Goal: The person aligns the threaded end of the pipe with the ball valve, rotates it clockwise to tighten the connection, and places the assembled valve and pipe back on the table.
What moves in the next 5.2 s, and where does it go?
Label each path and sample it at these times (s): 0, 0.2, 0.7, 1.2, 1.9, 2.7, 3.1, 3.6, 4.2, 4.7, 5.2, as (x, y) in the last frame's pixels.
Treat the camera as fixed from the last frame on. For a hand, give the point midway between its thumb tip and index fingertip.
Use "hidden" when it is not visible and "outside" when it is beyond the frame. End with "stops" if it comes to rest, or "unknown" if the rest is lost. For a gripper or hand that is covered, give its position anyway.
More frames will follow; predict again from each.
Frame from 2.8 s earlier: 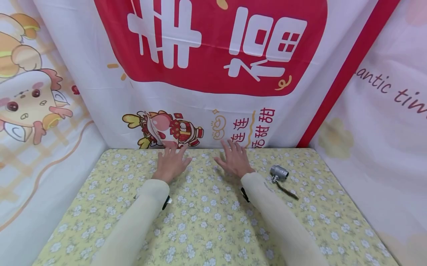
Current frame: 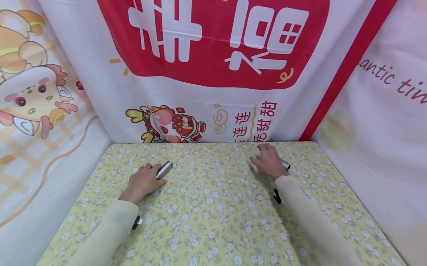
metal ball valve with lever handle: (284, 166) (284, 166) (280, 165) (277, 164) (279, 163) (280, 163) (279, 163) (277, 160) (270, 158) (264, 160) (260, 162)
left hand: (160, 173) (160, 174) (156, 177) (153, 180) (158, 178) (160, 174) (160, 171) (158, 170) stops
right hand: (251, 152) (256, 153) (265, 155) (269, 157) (273, 160) (272, 162) (271, 162) (268, 158) (261, 155) (256, 157) (253, 159)

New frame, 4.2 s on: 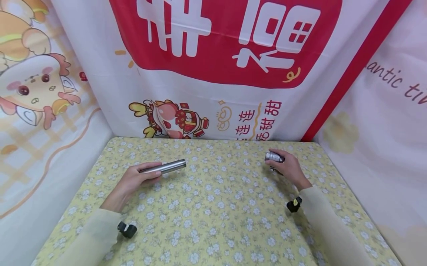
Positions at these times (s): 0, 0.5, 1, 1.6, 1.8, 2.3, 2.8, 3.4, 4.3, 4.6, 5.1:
silver threaded metal pipe: (163, 168) (163, 169) (165, 170) (171, 171) (173, 172) (178, 173) (183, 173) (189, 173) (194, 175) (196, 176) (197, 178)
metal ball valve with lever handle: (275, 158) (269, 160) (264, 162) (258, 166) (256, 168) (251, 170) (247, 172) (244, 174) (238, 178) stops
left hand: (158, 167) (158, 167) (158, 168) (163, 169) (164, 170) (169, 170) (175, 170) (181, 170) (187, 173) stops
right hand: (264, 154) (259, 156) (256, 158) (251, 163) (249, 164) (244, 166) (240, 168) (235, 170) (230, 173) stops

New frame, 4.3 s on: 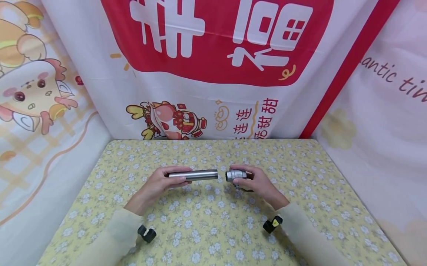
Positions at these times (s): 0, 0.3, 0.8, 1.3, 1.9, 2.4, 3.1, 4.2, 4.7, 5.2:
silver threaded metal pipe: (193, 175) (194, 176) (196, 177) (198, 177) (201, 179) (202, 179) stops
left hand: (185, 173) (187, 174) (188, 175) (189, 175) (192, 176) (195, 179) stops

